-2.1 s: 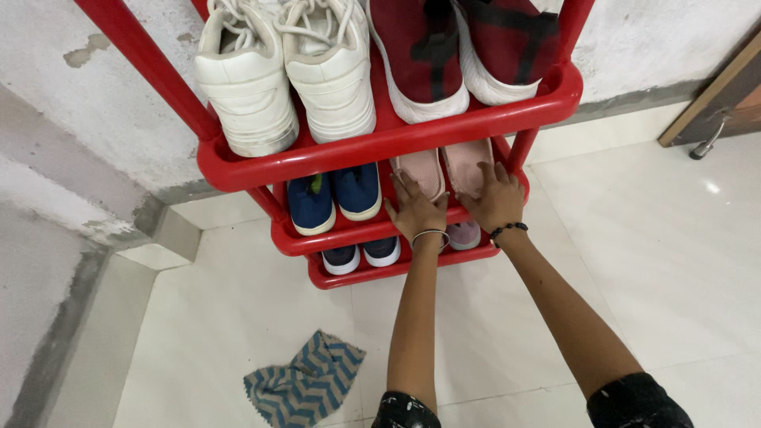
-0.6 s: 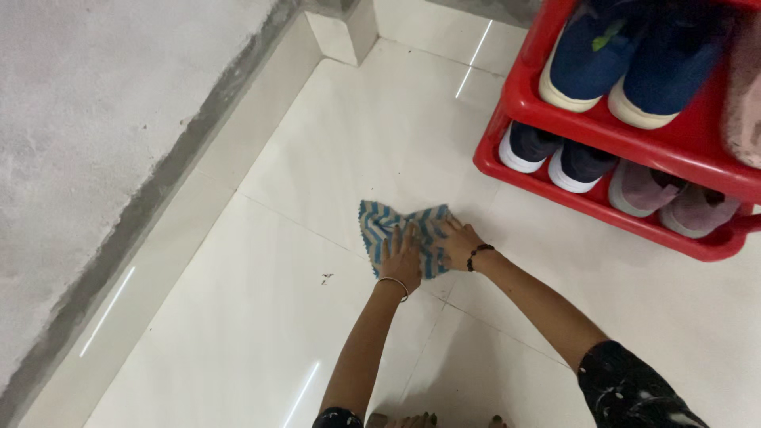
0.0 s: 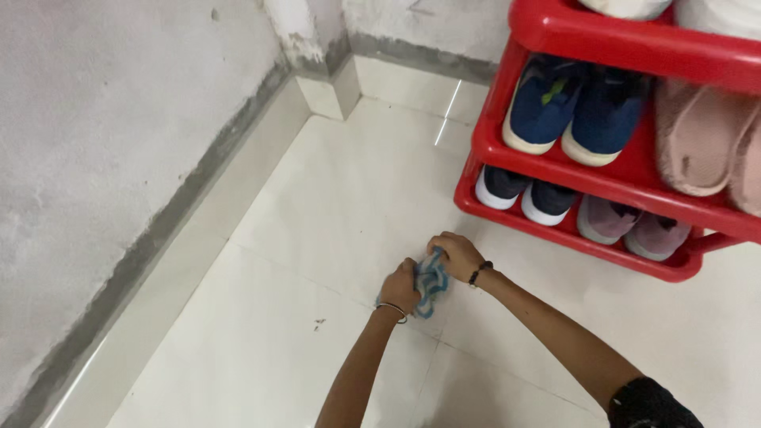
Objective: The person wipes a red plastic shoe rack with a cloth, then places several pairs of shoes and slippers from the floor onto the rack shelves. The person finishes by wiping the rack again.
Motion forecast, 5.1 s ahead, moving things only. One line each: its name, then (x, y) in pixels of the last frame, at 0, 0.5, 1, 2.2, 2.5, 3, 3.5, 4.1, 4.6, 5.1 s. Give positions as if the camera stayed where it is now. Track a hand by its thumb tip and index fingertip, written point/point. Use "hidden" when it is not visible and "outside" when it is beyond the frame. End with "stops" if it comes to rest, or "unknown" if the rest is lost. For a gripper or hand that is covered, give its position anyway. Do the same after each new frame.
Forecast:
blue and grey zigzag cloth: (429, 282) (695, 23) outside hidden outside outside hidden outside outside outside
left hand: (414, 287)/(416, 257) (500, 79)/(525, 30) (630, 95)/(644, 12) outside outside (652, 121)/(689, 87) outside (492, 72)/outside (740, 162)/outside outside
right hand: (446, 257)/(434, 254) (656, 32)/outside (676, 55)/outside outside outside outside outside (544, 13)/outside outside outside

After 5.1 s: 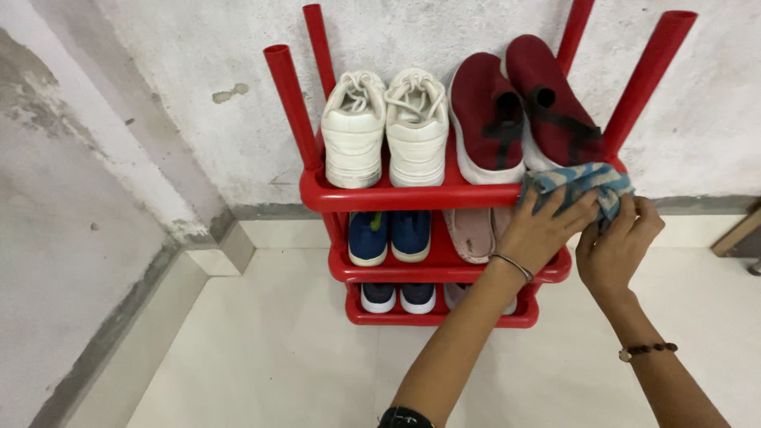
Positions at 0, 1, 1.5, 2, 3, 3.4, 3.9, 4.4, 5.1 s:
blue and grey zigzag cloth: (579, 187) (564, 187) (534, 259) (406, 266) (325, 240) (384, 270) (604, 210) (568, 238) (424, 267)
left hand: (565, 226)/(594, 201) (537, 231)/(571, 198) (533, 280)/(544, 261) (387, 303)/(402, 275) (331, 269)/(324, 250) (391, 295)/(395, 281) (576, 238)/(576, 200) (557, 271)/(566, 244) (402, 292)/(400, 289)
right hand: (602, 219)/(618, 198) (597, 210)/(602, 184) (567, 262)/(572, 243) (441, 288)/(421, 265) (338, 273)/(332, 251) (419, 278)/(411, 266) (609, 218)/(626, 187) (567, 252)/(577, 245) (429, 296)/(430, 290)

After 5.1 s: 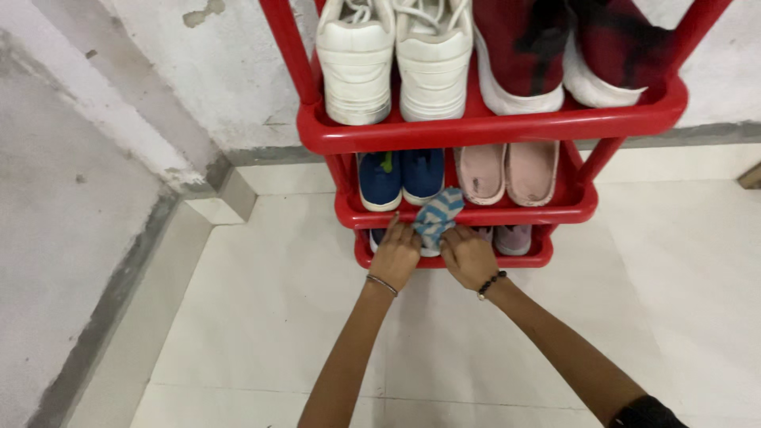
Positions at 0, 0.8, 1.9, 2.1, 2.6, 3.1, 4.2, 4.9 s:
blue and grey zigzag cloth: (438, 216) (334, 214) (503, 257) (560, 243) (470, 262) (339, 276) (476, 234) (467, 221)
left hand: (414, 244)/(412, 240) (348, 234)/(336, 210) (490, 276)/(490, 261) (539, 274)/(545, 255) (454, 275)/(452, 266) (339, 313)/(327, 300) (444, 254)/(455, 229) (464, 261)/(473, 222)
right hand: (444, 247)/(445, 240) (358, 237)/(357, 227) (511, 266)/(517, 269) (567, 254)/(572, 260) (475, 282)/(481, 283) (359, 300)/(355, 288) (515, 210)/(512, 205) (505, 236)/(496, 218)

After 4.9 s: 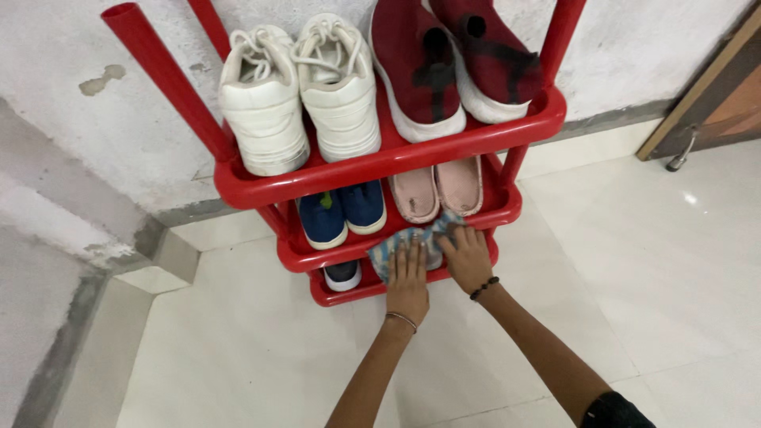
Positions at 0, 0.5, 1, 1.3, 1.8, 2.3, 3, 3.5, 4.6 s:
blue and grey zigzag cloth: (414, 244) (508, 204) (551, 152) (532, 161) (568, 126) (345, 185) (198, 193) (61, 64) (175, 179)
left hand: (419, 281)/(420, 244) (509, 233)/(513, 201) (520, 203)/(516, 164) (529, 188)/(521, 142) (538, 192)/(534, 159) (362, 237)/(365, 214) (214, 229)/(196, 200) (126, 145)/(73, 75) (183, 242)/(177, 197)
right hand: (451, 251)/(439, 236) (536, 201)/(533, 181) (566, 157)/(571, 127) (541, 163)/(543, 136) (573, 162)/(573, 122) (356, 213)/(334, 184) (218, 226)/(179, 203) (147, 136)/(90, 79) (196, 204)/(179, 181)

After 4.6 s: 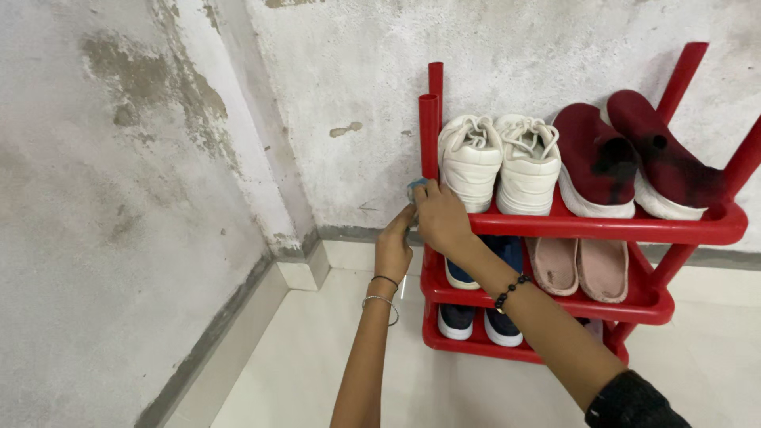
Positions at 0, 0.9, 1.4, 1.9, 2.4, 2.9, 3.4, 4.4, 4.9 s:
blue and grey zigzag cloth: (417, 191) (680, 231) outside (729, 225) (500, 223) (420, 242) (508, 307) (676, 298) (537, 312)
left hand: (402, 235)/(414, 203) (661, 263)/(679, 241) outside (721, 269)/(750, 242) (485, 259)/(502, 234) (404, 288)/(416, 256) (496, 344)/(511, 322) (681, 333)/(689, 315) (522, 340)/(530, 322)
right hand: (423, 211)/(420, 193) (732, 267)/(726, 252) outside (744, 253)/(758, 248) (520, 249)/(518, 239) (424, 266)/(415, 247) (537, 332)/(525, 314) (699, 325)/(699, 305) (550, 332)/(552, 316)

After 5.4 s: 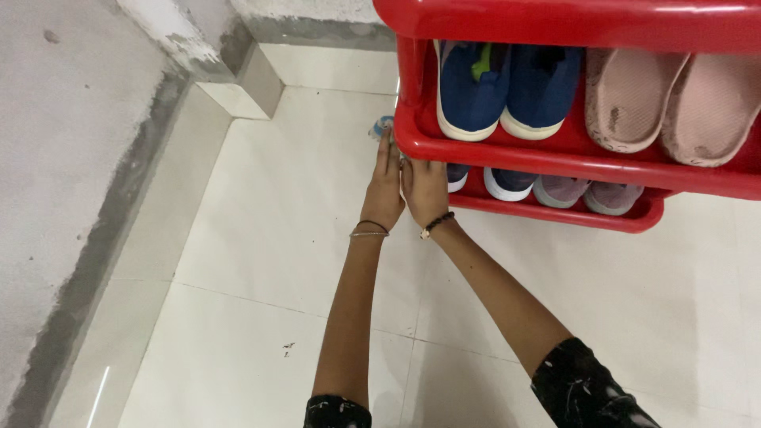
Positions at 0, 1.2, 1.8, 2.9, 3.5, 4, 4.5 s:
blue and grey zigzag cloth: (384, 130) (639, 222) (667, 196) (408, 183) (494, 212) (490, 201) (622, 208)
left hand: (392, 186)/(398, 143) (603, 261)/(631, 233) (643, 231)/(663, 209) (411, 221)/(402, 199) (469, 243)/(478, 219) (460, 239)/(468, 209) (597, 244)/(617, 215)
right hand: (405, 163)/(406, 138) (652, 239)/(652, 236) (690, 207)/(693, 194) (422, 207)/(426, 198) (506, 218)/(503, 211) (500, 217)/(498, 205) (646, 222)/(649, 205)

